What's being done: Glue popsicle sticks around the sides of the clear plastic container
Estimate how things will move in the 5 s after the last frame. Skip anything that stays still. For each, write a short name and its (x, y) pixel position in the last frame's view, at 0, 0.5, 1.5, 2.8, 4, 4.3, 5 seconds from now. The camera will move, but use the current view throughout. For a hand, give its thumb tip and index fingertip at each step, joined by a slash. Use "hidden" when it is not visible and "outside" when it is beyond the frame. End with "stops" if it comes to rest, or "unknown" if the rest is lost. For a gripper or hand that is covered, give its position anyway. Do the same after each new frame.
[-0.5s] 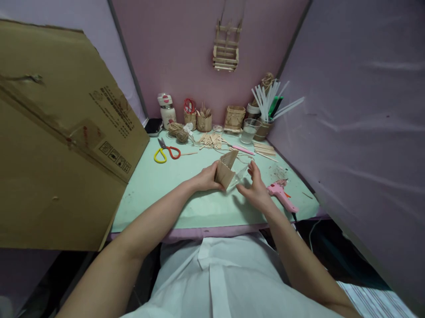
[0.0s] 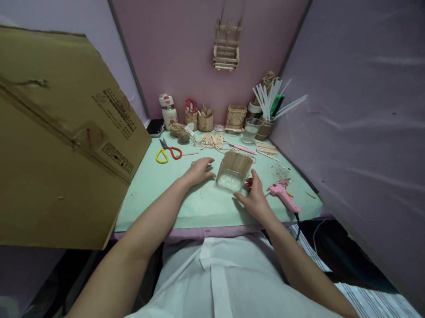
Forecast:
wooden popsicle stick: hidden hidden hidden hidden (264, 160) (220, 189) (221, 187)
left hand: (215, 175)/(214, 162) (210, 180)/(210, 169) (211, 177)/(214, 177) (207, 174)/(210, 174) (207, 170)/(209, 169) (207, 175)/(206, 173) (216, 179)/(212, 178)
right hand: (235, 192)/(251, 169) (229, 193)/(245, 170) (232, 192)/(241, 171) (259, 181)/(261, 167) (268, 167)/(267, 170) (229, 197)/(228, 202) (232, 194)/(229, 198)

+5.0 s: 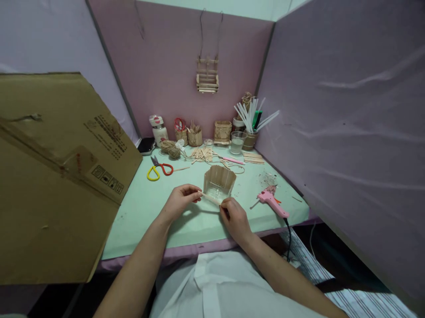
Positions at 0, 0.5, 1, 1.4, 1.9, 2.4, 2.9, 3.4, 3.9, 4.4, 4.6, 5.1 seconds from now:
wooden popsicle stick: (211, 200) (204, 196) (202, 198) (202, 200) stops
pink hot glue gun: (272, 202) (272, 202) (267, 199) (269, 191) (228, 215) (218, 214) (217, 213) (218, 213) (219, 213) (224, 214) stops
left hand: (205, 192)/(202, 192) (195, 189)/(194, 188) (193, 190)/(191, 189) (194, 192)/(193, 191) (194, 197)/(196, 195) stops
right hand: (223, 206)/(220, 211) (255, 196)/(256, 195) (263, 203)/(272, 202) (269, 196)/(271, 194) (237, 216)/(228, 219) (228, 215)/(220, 221) (227, 215)/(219, 220) (228, 214)/(221, 222) (228, 215)/(223, 224) (231, 214)/(228, 225) (231, 215)/(229, 226) (233, 215)/(232, 225)

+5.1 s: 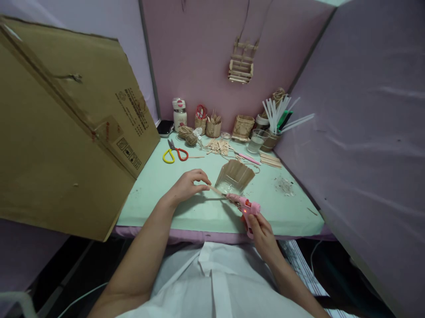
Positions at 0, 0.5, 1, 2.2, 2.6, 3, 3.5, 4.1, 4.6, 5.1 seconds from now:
wooden popsicle stick: (219, 193) (219, 193) (218, 190) (226, 195) (233, 194) (239, 197) (241, 200) (229, 188) (226, 187) (226, 185)
pink hot glue gun: (247, 209) (248, 210) hidden (282, 202) stops
left hand: (211, 187)/(211, 186) (211, 187)/(211, 186) (211, 184)/(210, 184) (223, 193)/(230, 176) (218, 175)/(228, 157) (218, 193)/(228, 167) (226, 191)/(237, 163) (221, 191)/(229, 166) (220, 193)/(227, 168) (221, 193)/(227, 169)

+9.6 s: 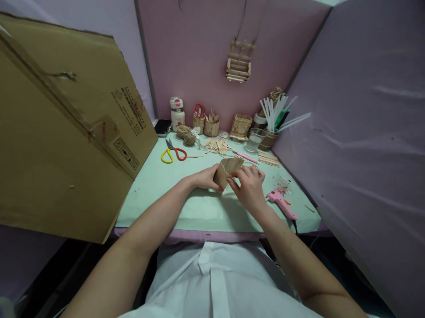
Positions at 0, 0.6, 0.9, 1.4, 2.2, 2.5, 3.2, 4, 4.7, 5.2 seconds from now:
right hand: (228, 177)/(232, 177) (231, 181)/(239, 165) (230, 187)/(260, 165) (223, 185)/(254, 166) (227, 179)/(257, 164) (227, 181)/(254, 165) (230, 176)/(231, 175) (231, 175)/(230, 177) (222, 187)/(252, 169) (223, 187)/(254, 169)

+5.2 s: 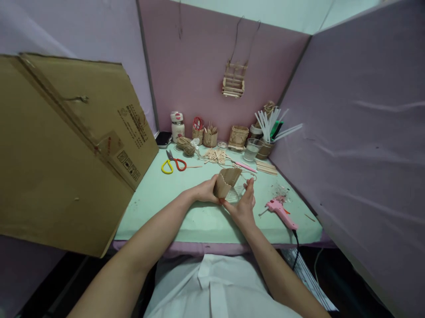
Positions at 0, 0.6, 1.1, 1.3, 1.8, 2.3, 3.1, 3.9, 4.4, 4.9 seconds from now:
clear plastic container partly covered with popsicle sticks: (230, 185) (230, 184) (230, 184) (230, 184) (231, 185) (231, 185) (231, 185) (230, 178) stops
left hand: (222, 204)/(224, 177) (222, 204)/(224, 179) (222, 204)/(223, 181) (222, 204)/(224, 180) (222, 205)/(223, 177) (222, 204)/(224, 177) (223, 205)/(225, 176) (221, 193)/(227, 175) (219, 186)/(226, 180) (218, 183)/(225, 182)
right hand: (222, 197)/(251, 179) (226, 190)/(236, 174) (227, 188)/(227, 181) (228, 189)/(226, 181) (222, 194)/(252, 177) (223, 193)/(252, 176) (221, 195)/(250, 179) (233, 198)/(251, 180) stops

